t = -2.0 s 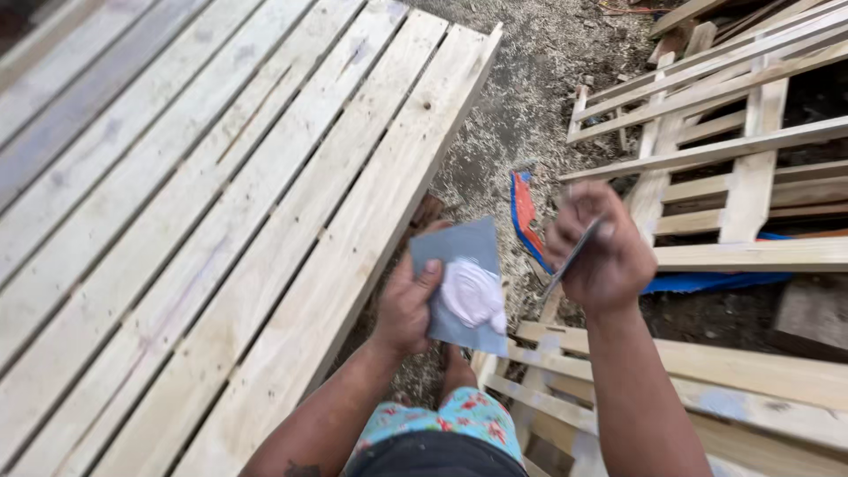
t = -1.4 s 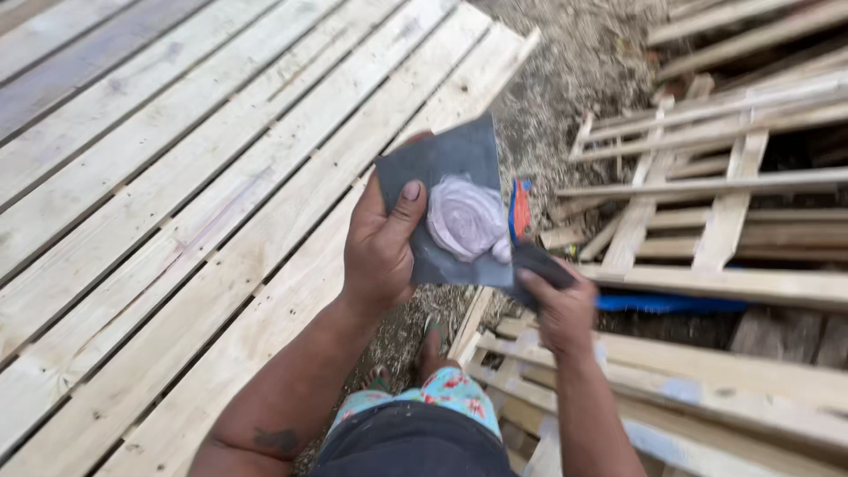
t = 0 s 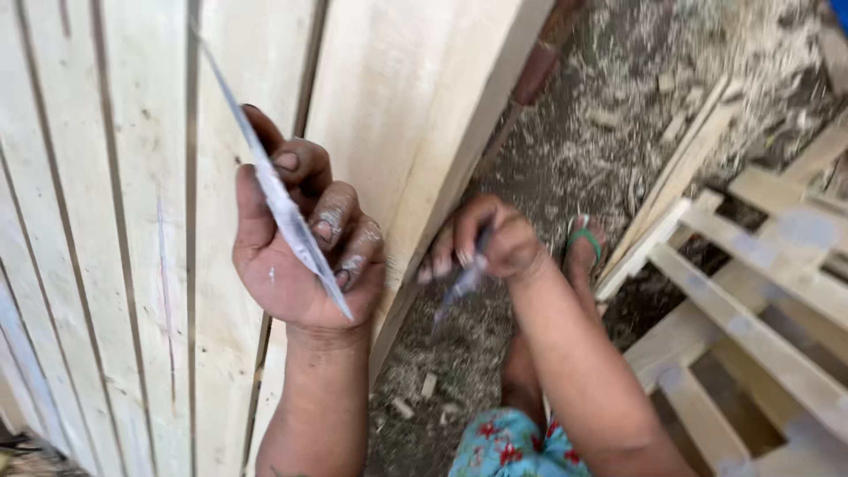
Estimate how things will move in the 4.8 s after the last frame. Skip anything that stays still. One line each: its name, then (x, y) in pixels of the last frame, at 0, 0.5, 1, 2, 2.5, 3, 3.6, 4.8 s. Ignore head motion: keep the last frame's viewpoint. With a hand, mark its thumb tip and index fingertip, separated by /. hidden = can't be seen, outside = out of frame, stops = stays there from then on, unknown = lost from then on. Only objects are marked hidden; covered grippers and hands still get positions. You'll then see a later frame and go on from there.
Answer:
large metal scraper plate with pink putty: (276, 192) (261, 184) (278, 181) (294, 170) (302, 156) (311, 169) (323, 185) (319, 185)
small metal putty scraper: (464, 276) (457, 254) (450, 254) (459, 281) (415, 307) (454, 296) (459, 294) (447, 284)
left hand: (247, 179)/(261, 140) (250, 175)/(259, 137) (248, 174)/(265, 148) (236, 157)/(261, 156) (244, 143)/(273, 150) (254, 148)/(270, 148) (256, 160)/(269, 148) (261, 148)/(280, 157)
right hand: (493, 260)/(478, 259) (460, 264)/(455, 251) (450, 257)/(450, 242) (458, 284)/(448, 278) (407, 307)/(407, 302) (472, 288)/(476, 257) (486, 272)/(468, 255) (450, 322)/(436, 285)

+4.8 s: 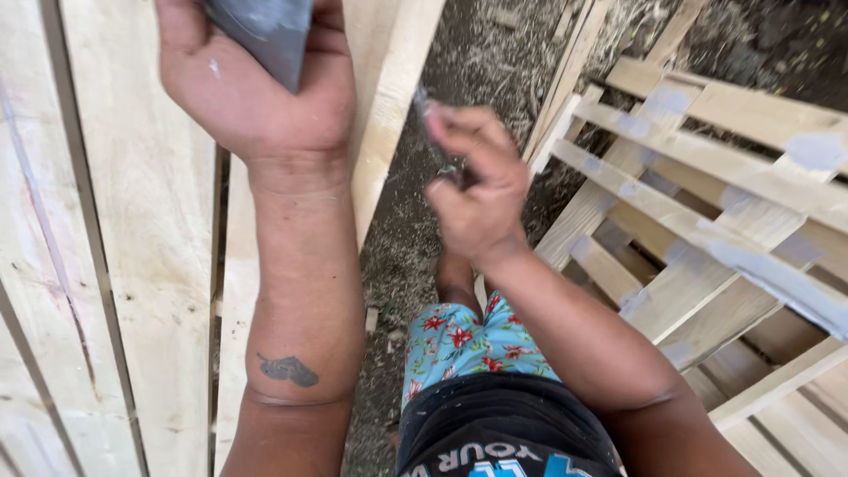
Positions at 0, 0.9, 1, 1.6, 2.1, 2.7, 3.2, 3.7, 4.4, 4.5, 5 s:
large metal scraper plate with pink putty: (265, 24) outside outside (541, 107) (623, 96) outside outside outside outside outside outside
small metal putty scraper: (437, 130) (451, 108) (468, 65) (723, 194) outside (519, 69) (442, 66) (456, 89) outside outside outside
left hand: outside outside outside (483, 135)/(470, 69) (601, 75)/(589, 14) outside outside outside outside outside outside
right hand: (442, 176)/(430, 127) (463, 147)/(438, 130) (481, 119)/(468, 72) (689, 240)/(769, 209) (780, 235)/(782, 190) (532, 90)/(508, 50) (449, 87)/(444, 37) (477, 109)/(461, 67) outside outside outside

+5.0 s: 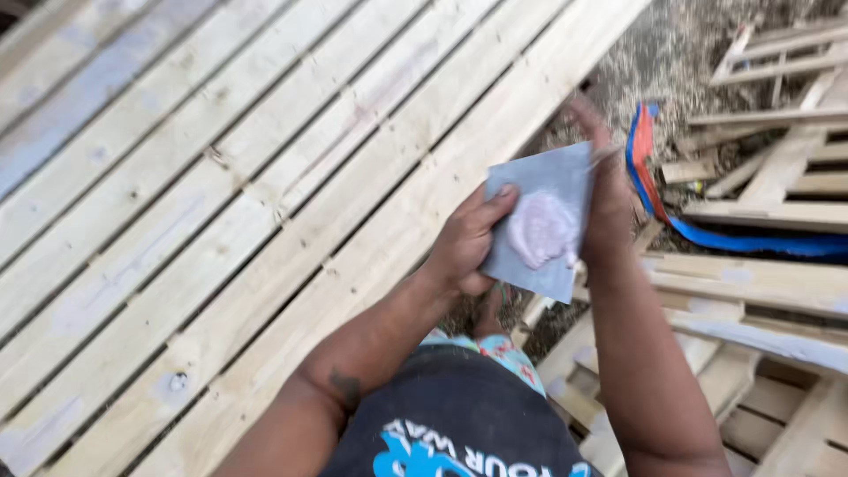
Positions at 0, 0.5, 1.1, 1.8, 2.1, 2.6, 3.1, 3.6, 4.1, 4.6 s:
large metal scraper plate with pink putty: (538, 220) (464, 170) (450, 115) (459, 129) (447, 117) (497, 139) (583, 16) outside outside outside
small metal putty scraper: (600, 185) (565, 209) (502, 229) (467, 215) (483, 203) (567, 172) (686, 82) (818, 10) outside outside
left hand: (506, 172)/(535, 161) (450, 145)/(460, 140) (429, 101)/(441, 94) (435, 103)/(456, 101) (428, 97)/(453, 90) (469, 134)/(480, 118) (553, 10)/(557, 3) outside outside outside
right hand: (619, 147)/(579, 106) (561, 230)/(560, 217) (511, 239)/(503, 223) (463, 225)/(467, 211) (481, 214)/(483, 199) (564, 194)/(577, 158) (677, 106)/(690, 65) (840, 7)/outside outside outside

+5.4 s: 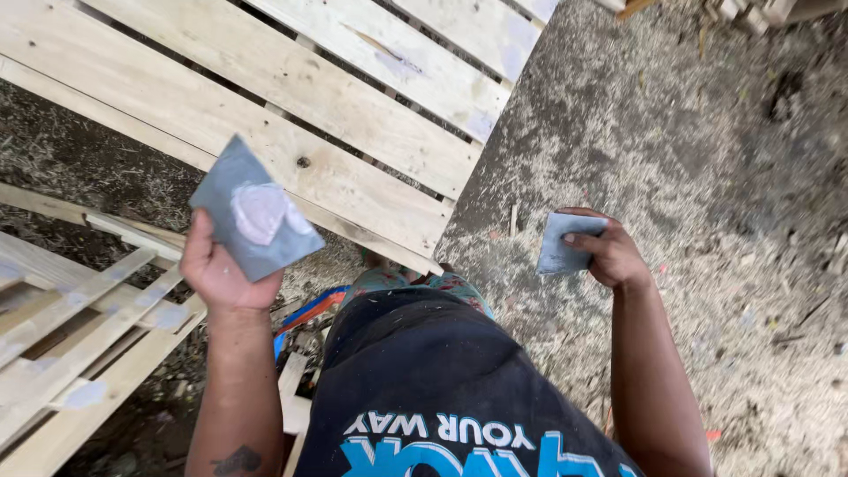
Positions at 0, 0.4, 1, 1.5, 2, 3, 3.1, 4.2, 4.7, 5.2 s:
large metal scraper plate with pink putty: (256, 209) (330, 194) (473, 186) (463, 270) (468, 310) (469, 375) (470, 379) (469, 368) (494, 393) (482, 412)
small metal putty scraper: (570, 242) (573, 151) (579, 186) (518, 105) (519, 107) (478, 159) (492, 161) (500, 208) (550, 275) (501, 267)
left hand: (196, 215)/(226, 180) (288, 201)/(308, 171) (452, 208)/(462, 189) (449, 300)/(441, 273) (456, 344)/(445, 317) (468, 413)/(448, 384) (468, 414)/(448, 386) (467, 410)/(439, 383) (512, 426)/(472, 390) (491, 450)/(456, 419)
right hand: (568, 245)/(560, 223) (568, 155)/(553, 142) (580, 176)/(558, 188) (526, 100)/(511, 102) (525, 101)/(507, 108) (491, 154)/(483, 166) (496, 155)/(490, 167) (509, 210)/(493, 222) (553, 263)/(539, 299) (504, 251)/(503, 270)

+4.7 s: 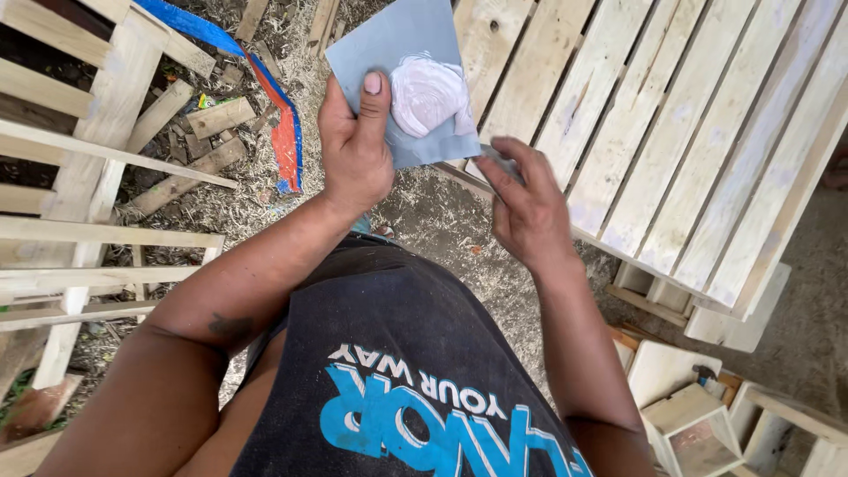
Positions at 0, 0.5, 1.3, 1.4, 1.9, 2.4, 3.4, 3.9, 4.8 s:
large metal scraper plate with pink putty: (404, 82) (364, 85) (270, 128) (268, 131) (272, 135) (307, 116) (450, 1) outside (261, 24)
small metal putty scraper: (497, 166) (453, 168) (463, 141) (470, 156) (467, 145) (423, 163) (486, 46) (513, 31) (510, 13)
left hand: (378, 90)/(393, 72) (329, 81)/(342, 66) (241, 127)/(246, 109) (239, 126)/(243, 108) (232, 123)/(239, 105) (278, 105)/(286, 86) outside outside (236, 5)/(249, 6)
right hand: (499, 177)/(479, 152) (471, 167)/(450, 169) (467, 171)/(448, 161) (472, 181)/(449, 163) (471, 161)/(458, 148) (446, 171)/(429, 162) (468, 79)/(448, 45) (521, 46)/(510, 31) (523, 35)/(506, 15)

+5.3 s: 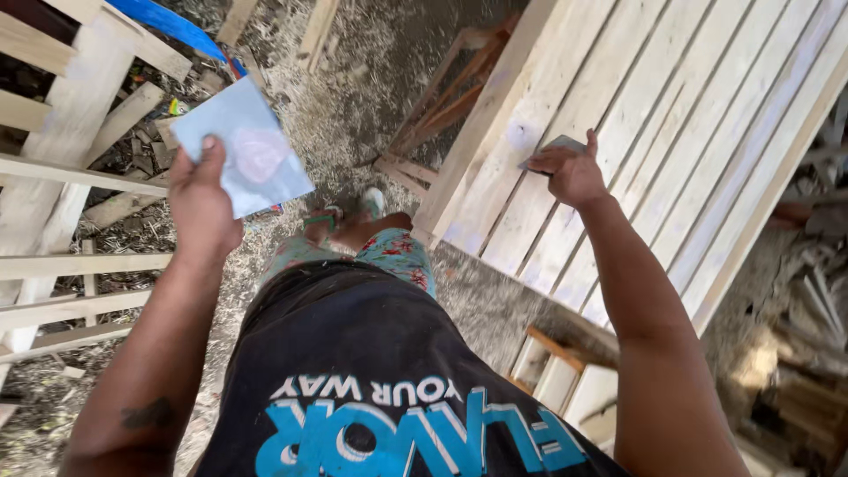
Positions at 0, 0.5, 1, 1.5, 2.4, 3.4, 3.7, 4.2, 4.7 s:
large metal scraper plate with pink putty: (242, 148) (262, 270) (373, 307) (451, 231) (505, 259) (614, 221) (531, 216) (446, 291) (461, 239)
small metal putty scraper: (554, 154) (548, 119) (532, 109) (579, 138) (593, 207) (587, 276) (612, 201) (603, 210) (570, 214)
left hand: (212, 140)/(222, 129) (236, 280)/(227, 251) (357, 321)/(343, 290) (435, 243)/(421, 221) (503, 228)/(515, 208) (605, 211)/(597, 211) (519, 228)/(506, 201) (432, 315)/(422, 283) (441, 254)/(442, 224)
right hand: (554, 170)/(529, 161) (556, 145)/(535, 142) (544, 128)/(522, 134) (593, 151)/(578, 130) (622, 217)/(586, 161) (593, 282)/(585, 276) (613, 219)/(601, 214) (619, 214)/(599, 206) (574, 232)/(571, 224)

